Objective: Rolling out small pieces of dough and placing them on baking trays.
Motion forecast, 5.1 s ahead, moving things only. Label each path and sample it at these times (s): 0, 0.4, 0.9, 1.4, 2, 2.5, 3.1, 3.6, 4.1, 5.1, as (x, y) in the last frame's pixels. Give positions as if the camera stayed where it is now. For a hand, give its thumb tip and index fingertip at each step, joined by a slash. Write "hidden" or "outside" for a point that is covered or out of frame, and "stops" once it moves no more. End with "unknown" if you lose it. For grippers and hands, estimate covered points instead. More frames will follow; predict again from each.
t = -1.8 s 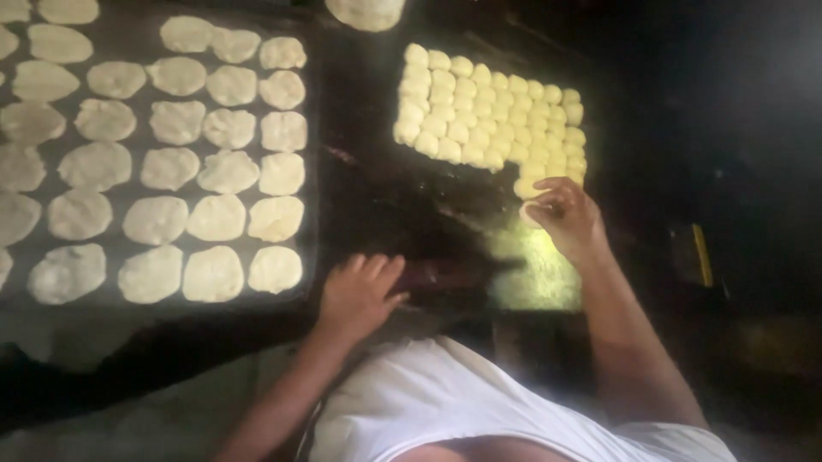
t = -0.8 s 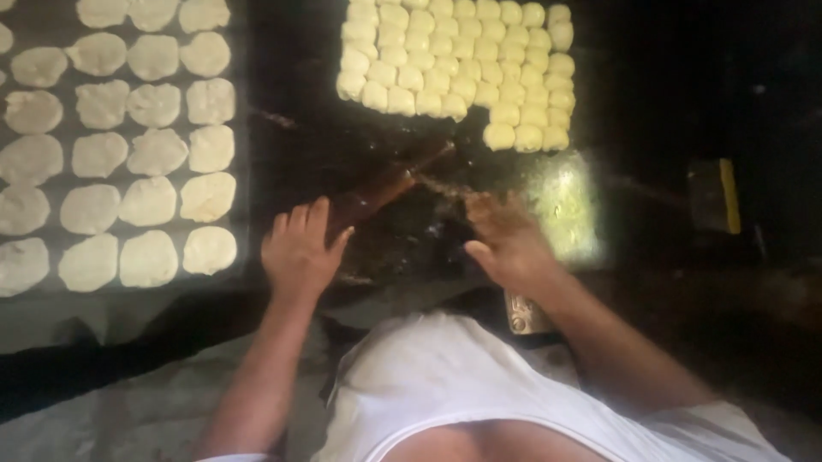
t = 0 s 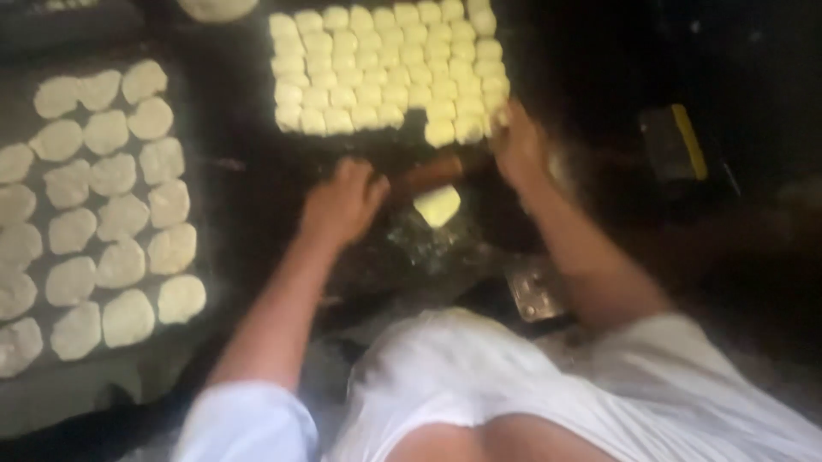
wooden rolling pin: (417, 178) (433, 242) (400, 234) (362, 226) (378, 232) (391, 238) (375, 236) (371, 224) (341, 192) (411, 188)
small piece of dough: (438, 205) (452, 198) (321, 165) outside (14, 69) stops
small piece of dough: (441, 132) (441, 132) (441, 132) (441, 132) (441, 132) (441, 132) (441, 132) (441, 132) (456, 138) (431, 210)
left hand: (384, 183)/(368, 170) (403, 262)/(405, 219) (366, 257)/(371, 226) (353, 235)/(350, 223) (344, 250)/(339, 241) (372, 263)/(374, 233) (348, 245)/(354, 218) (339, 253)/(328, 214) (333, 223)/(303, 189) (388, 215)/(368, 180)
right hand: (495, 123)/(496, 119) (483, 185)/(480, 162) (331, 137)/(322, 130) (27, 71)/(8, 75) (55, 69)/(18, 66) (215, 76)/(224, 72) (246, 131)/(261, 135) (365, 140)/(362, 127) (464, 151)/(453, 118) (489, 147)/(487, 143)

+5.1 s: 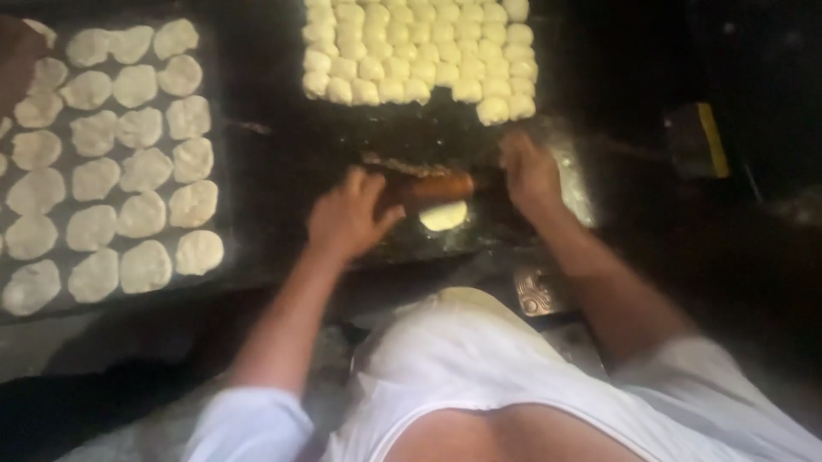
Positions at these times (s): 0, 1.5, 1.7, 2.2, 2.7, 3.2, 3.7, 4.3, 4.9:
wooden rolling pin: (424, 190) (417, 255) (421, 257) (417, 251) (420, 248) (412, 237) (388, 234) (391, 235) (386, 158)
small piece of dough: (443, 214) (412, 180) (411, 184) (417, 179) (430, 153) (428, 155) (349, 172) (343, 157) (343, 157)
left hand: (399, 216)/(381, 179) (396, 278)/(391, 233) (393, 277)/(390, 233) (388, 270)/(388, 229) (386, 265)/(381, 223) (383, 260)/(372, 217) (378, 260)/(361, 223) (367, 264)/(352, 217) (135, 197)/(61, 196)
right hand: (508, 153)/(506, 148) (436, 151)/(433, 140) (429, 135)/(422, 135) (425, 162)/(431, 153) (450, 129)/(445, 123) (452, 134)/(447, 125) (385, 140)/(373, 128) (439, 239)/(437, 203) (436, 193)/(441, 165)

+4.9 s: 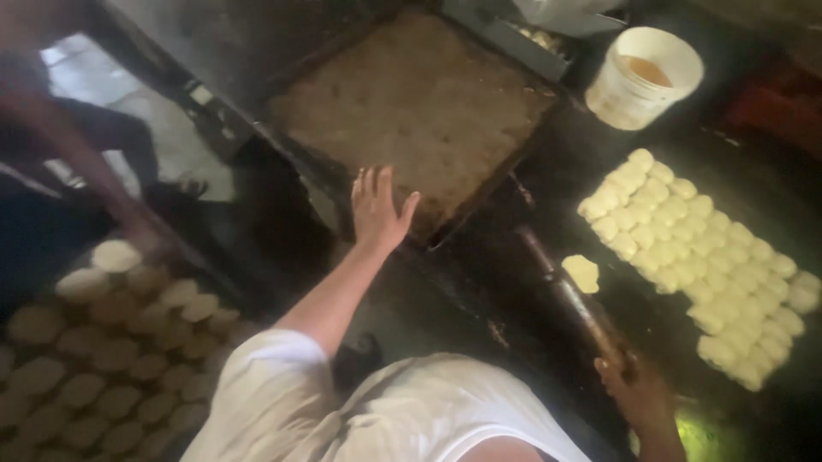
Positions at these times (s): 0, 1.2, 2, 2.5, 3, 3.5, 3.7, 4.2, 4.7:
wooden rolling pin: (574, 302) (561, 283) (554, 288) (551, 290) (546, 292) (539, 289) (538, 290) (534, 288) (552, 275)
left hand: (419, 196)/(389, 167) (395, 166)/(372, 156) (396, 169)/(373, 159) (392, 170)/(371, 160) (393, 170)/(372, 159) (390, 170)/(371, 159) (389, 170)/(369, 159) (380, 151)/(355, 154) (346, 165)/(303, 162)
right hand: (598, 363)/(616, 346) (589, 349)/(590, 338) (583, 348)/(592, 331) (580, 347)/(591, 327) (576, 348)/(584, 334) (573, 346)/(581, 332) (572, 349)/(579, 331) (568, 346)/(576, 324) (578, 322)/(588, 309)

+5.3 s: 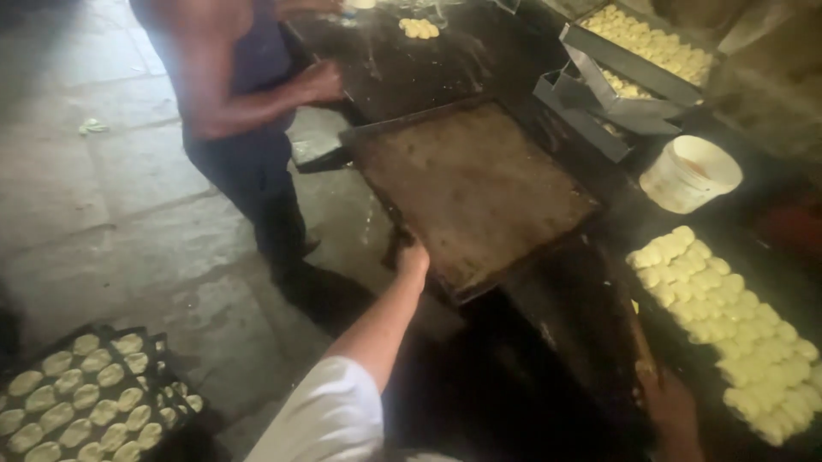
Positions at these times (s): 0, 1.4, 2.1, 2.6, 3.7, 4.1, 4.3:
wooden rolling pin: (629, 318) (305, 361) (541, 241) (716, 355) (649, 408) (547, 401) (520, 358)
dark metal baking tray: (470, 193) (152, 361) (192, 323) (432, 244) (543, 187) (536, 196) (536, 196)
left hand: (414, 234)/(408, 238) (162, 412)/(140, 389) outside/(101, 428) (365, 295)/(347, 282) (518, 279)/(500, 229) (502, 389)/(518, 362) (486, 354)/(497, 323)
right hand: (640, 366)/(643, 381) (334, 383)/(334, 360) (506, 325)/(531, 302) (649, 404)/(682, 391) outside/(679, 459) (599, 441)/(592, 411) (642, 372)/(645, 378)

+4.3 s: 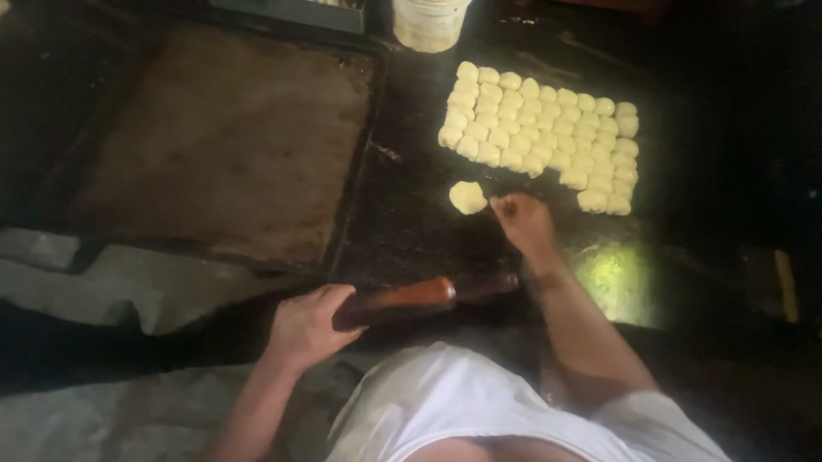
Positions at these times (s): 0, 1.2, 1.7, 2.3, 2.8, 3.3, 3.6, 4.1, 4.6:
wooden rolling pin: (396, 300) (474, 247) (479, 254) (485, 305) (494, 300) (504, 294) (490, 280) (460, 230) (512, 258)
small piece of dough: (467, 198) (467, 198) (467, 198) (455, 264) (334, 276) stops
small piece of dough: (592, 200) (592, 200) (592, 200) (592, 200) (592, 200) (592, 200) (602, 193) (539, 266) (541, 277)
left hand: (364, 327)/(351, 289) (439, 264)/(432, 229) (448, 268)/(452, 229) (449, 323)/(454, 290) (468, 277)/(486, 273) (471, 310)/(472, 279) (466, 294)/(461, 256) (448, 256)/(427, 230) (482, 275)/(475, 236)
right hand: (493, 204)/(498, 204) (549, 245)/(550, 242) (554, 255)/(551, 248) (470, 239)/(468, 223) (384, 261)/(367, 253) (496, 220)/(488, 207) (610, 200)/(602, 188) (534, 299)/(549, 256) (600, 267)/(597, 262)

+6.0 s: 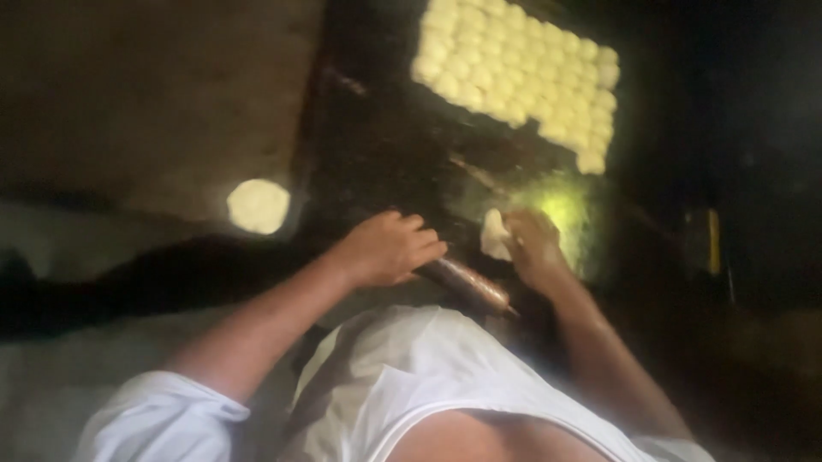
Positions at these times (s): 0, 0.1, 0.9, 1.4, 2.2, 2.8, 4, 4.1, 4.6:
wooden rolling pin: (456, 276) (443, 278) (464, 293) (456, 258) (466, 229) (480, 271) (444, 296) (448, 294) (434, 216)
small piece of dough: (496, 235) (497, 246) (275, 182) stops
small piece of dough: (591, 163) (591, 163) (591, 163) (608, 170) (292, 140) stops
small piece of dough: (425, 71) (425, 71) (425, 71) (425, 71) (425, 71) (425, 71) (420, 94) (420, 96) (522, 233)
left hand: (412, 280)/(440, 248) (404, 284)/(430, 250) (416, 274)/(417, 267) (421, 274)/(431, 231) (432, 250)/(426, 205) (446, 287)/(458, 246) (407, 293)/(414, 276) (407, 286)/(416, 271) (418, 245)/(404, 208)
right hand: (503, 235)/(511, 221) (503, 231)/(506, 217) (447, 120)/(431, 117) (606, 195)/(602, 177) (549, 255)/(546, 242) (550, 260)/(550, 249) (405, 115)/(391, 92) (422, 108)/(413, 82) (519, 230)/(530, 199)

